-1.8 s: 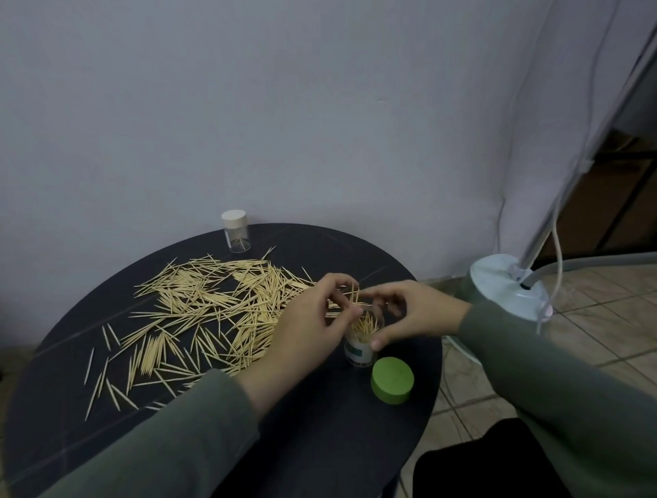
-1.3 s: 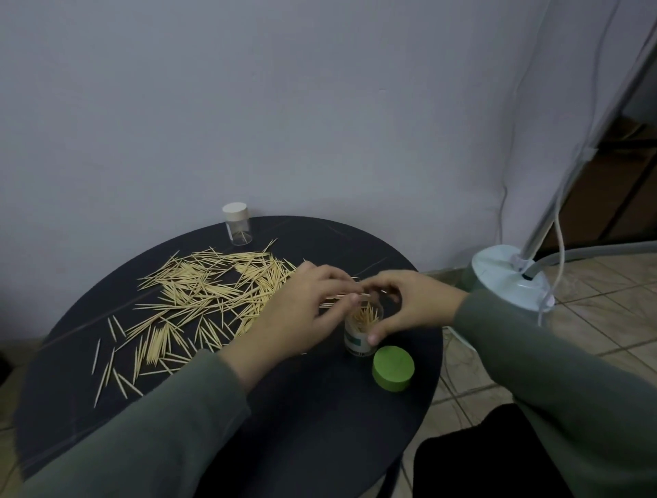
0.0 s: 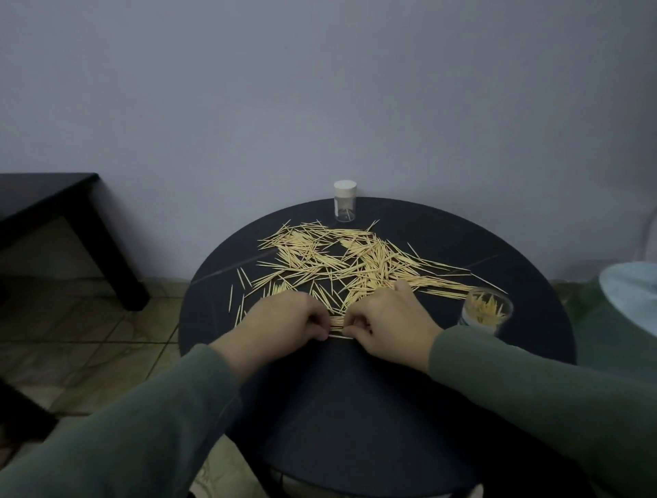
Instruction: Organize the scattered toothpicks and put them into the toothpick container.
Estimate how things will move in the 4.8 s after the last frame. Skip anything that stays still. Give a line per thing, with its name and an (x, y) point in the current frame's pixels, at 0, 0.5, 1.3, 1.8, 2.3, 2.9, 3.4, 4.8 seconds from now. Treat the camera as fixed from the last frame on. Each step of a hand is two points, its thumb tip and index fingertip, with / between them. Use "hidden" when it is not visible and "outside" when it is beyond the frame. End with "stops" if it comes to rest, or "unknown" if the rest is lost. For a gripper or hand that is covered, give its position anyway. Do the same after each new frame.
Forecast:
pile of wooden toothpicks: (337, 272) (336, 269) (339, 259) (325, 282) (329, 294) (337, 291) (343, 294) (349, 299)
left hand: (327, 331)/(329, 326) (242, 285)/(217, 286) (284, 274)/(287, 274) (273, 233)/(264, 229) (286, 222)/(280, 222) (302, 237)/(304, 239) (288, 232)/(277, 235) (320, 228)/(322, 220)
right hand: (338, 323)/(342, 320) (261, 330)/(266, 301) (287, 300)/(288, 302) (310, 230)/(312, 223) (309, 224)/(304, 215) (322, 239)/(323, 240) (347, 232)/(347, 226) (356, 228)/(373, 219)

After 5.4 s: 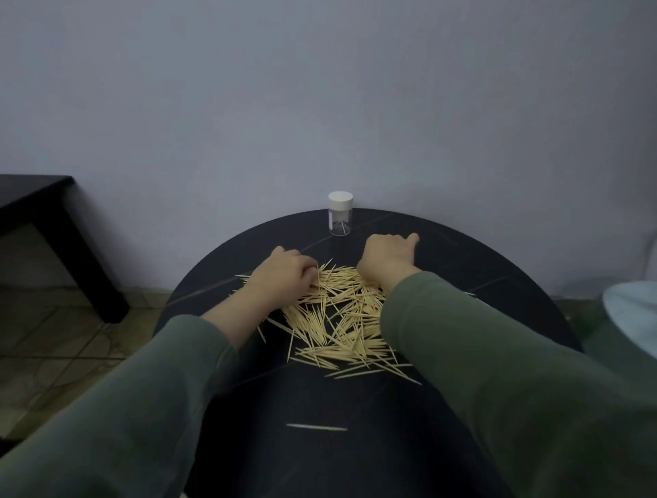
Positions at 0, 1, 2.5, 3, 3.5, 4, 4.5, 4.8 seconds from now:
pile of wooden toothpicks: (339, 313) (360, 313) (354, 303) (354, 303) (363, 307) (389, 312) stops
small bunch of toothpicks: hidden hidden hidden hidden (345, 304) (364, 280) (427, 273) (476, 263)
small bunch of toothpicks: hidden hidden hidden hidden (378, 290) (397, 259) (473, 257) (513, 275)
left hand: (317, 265)/(319, 262) (328, 386)/(333, 378) (339, 333)/(337, 323) (346, 320)/(344, 314) (353, 306)/(350, 304) (366, 282)/(370, 283) (432, 274)/(436, 274) (475, 272)/(486, 268)
right hand: (365, 257)/(372, 257) (367, 352)/(364, 341) (370, 323)/(357, 310) (366, 306)/(355, 294) (376, 285)/(370, 291) (395, 255)/(388, 254) (455, 250)/(451, 245) (495, 271)/(494, 265)

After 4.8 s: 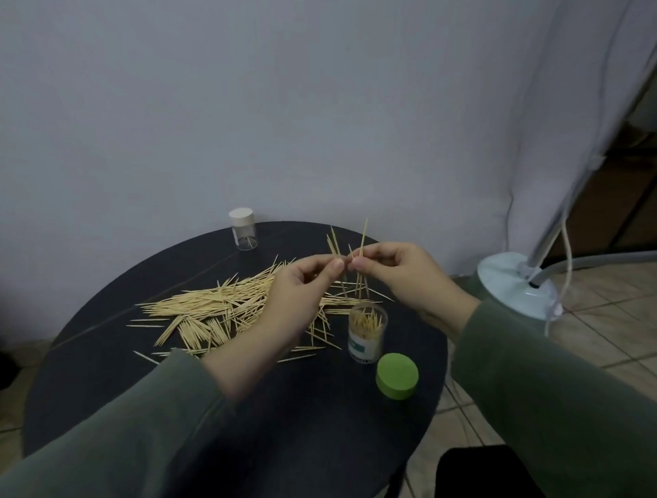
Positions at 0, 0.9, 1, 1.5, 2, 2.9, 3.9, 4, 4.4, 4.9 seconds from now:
left hand: (337, 264)/(347, 260) (361, 300)/(361, 280) (367, 308)/(366, 278) (367, 320)/(366, 310) (297, 324)/(297, 322) (251, 346)/(256, 345) (308, 318)/(307, 296) (319, 320)/(318, 295) (331, 304)/(333, 280) (321, 298)/(322, 290)
right hand: (349, 261)/(346, 256) (374, 315)/(369, 288) (375, 335)/(368, 291) (367, 337)/(362, 309) (300, 328)/(296, 295) (295, 310)/(291, 312) (334, 270)/(333, 262) (348, 281)/(354, 264) (356, 302)/(370, 284) (353, 303)/(345, 294)

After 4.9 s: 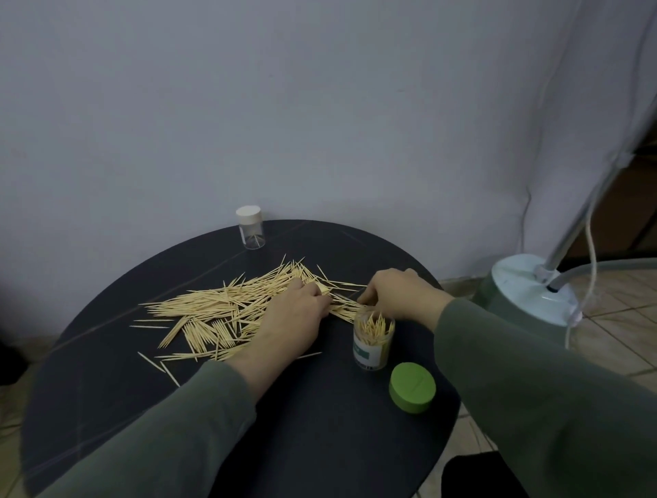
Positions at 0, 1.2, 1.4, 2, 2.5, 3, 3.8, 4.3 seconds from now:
small bunch of toothpicks: hidden hidden hidden (325, 294) (320, 272) (342, 259) (367, 311) hidden
small bunch of toothpicks: hidden (357, 298) (359, 292) (361, 288) (365, 265) (374, 276) (377, 318) hidden
left hand: (330, 301)/(332, 292) (325, 300)/(324, 294) (325, 299)/(324, 296) (325, 290)/(323, 293) (320, 275)/(321, 274) (344, 256)/(350, 250) (373, 308)/(370, 260) (373, 314)/(371, 285)
right hand: (363, 306)/(355, 297) (362, 296)/(359, 292) (364, 291)/(362, 288) (361, 294)/(360, 290) (361, 270)/(358, 269) (367, 285)/(362, 281) (377, 316)/(368, 288) (368, 339)/(358, 301)

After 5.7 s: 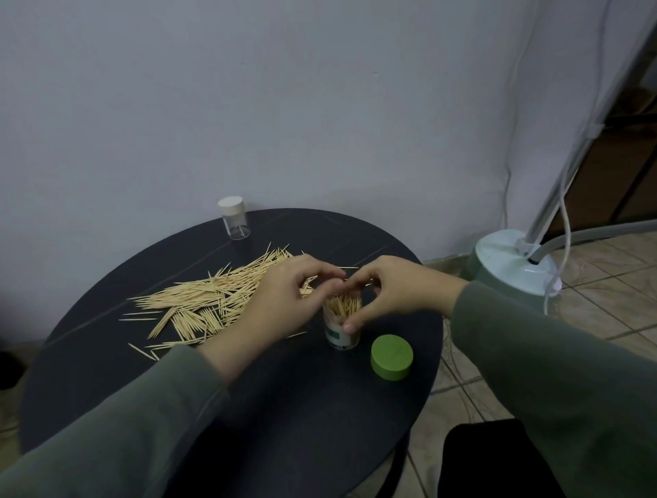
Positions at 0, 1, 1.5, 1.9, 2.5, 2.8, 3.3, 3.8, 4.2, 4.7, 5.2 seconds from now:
small bunch of toothpicks: hidden hidden hidden hidden hidden hidden (293, 294) (297, 290) (294, 279) (302, 250) (331, 281)
small bunch of toothpicks: hidden hidden hidden hidden hidden hidden (317, 292) (322, 286) (333, 271) (334, 252) (338, 293)
left hand: (343, 280)/(347, 272) (289, 308)/(289, 296) (299, 295)/(303, 283) (294, 299)/(295, 276) (292, 302)/(295, 282) (295, 297)/(299, 284) (295, 290)/(292, 284) (296, 296)/(295, 291) (295, 274)/(294, 271) (301, 241)/(305, 236) (334, 280)/(342, 274)
right hand: (342, 323)/(334, 292) (340, 292)/(340, 289) (338, 282)/(335, 278) (332, 292)/(313, 273) (326, 285)/(318, 281) (314, 293)/(309, 283) (319, 287)/(315, 281) (324, 281)/(320, 280) (331, 272)/(328, 269) (327, 261)/(327, 260) (333, 302)/(336, 298)

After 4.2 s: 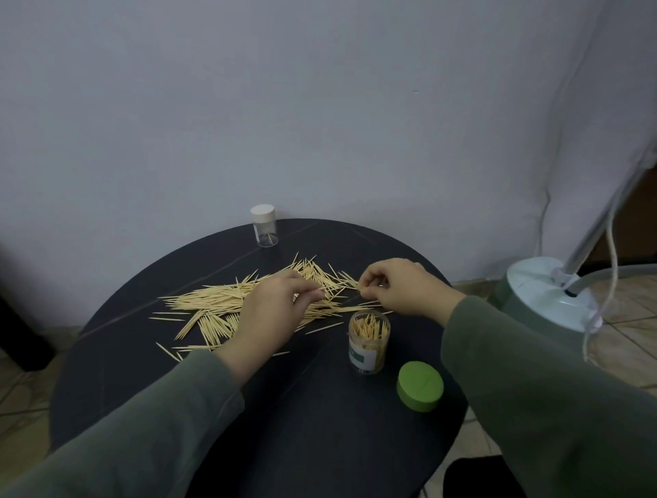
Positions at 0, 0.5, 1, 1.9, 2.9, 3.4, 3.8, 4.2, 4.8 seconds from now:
clear open toothpick container: (368, 342) (368, 342) (368, 342) (364, 342) (360, 344) (358, 344) (356, 350) stops
small bunch of toothpicks: (322, 293) (335, 266) (362, 300) hidden hidden hidden hidden hidden hidden
small bunch of toothpicks: (361, 289) (367, 270) (368, 313) hidden hidden hidden hidden hidden hidden
left hand: (324, 288)/(323, 285) (335, 257)/(338, 252) (365, 299)/(374, 293) (346, 295)/(349, 291) (367, 323)/(366, 320) (350, 314)/(351, 312) (357, 314)/(365, 317) (325, 311)/(325, 304) (316, 303)/(314, 294)
right hand: (359, 289)/(356, 286) (360, 279)/(360, 278) (363, 322)/(366, 318) (363, 344)/(357, 307) (356, 344)/(358, 324) (356, 342)/(359, 320) (353, 350)/(352, 322) (368, 339)/(363, 322) (365, 309)/(361, 301)

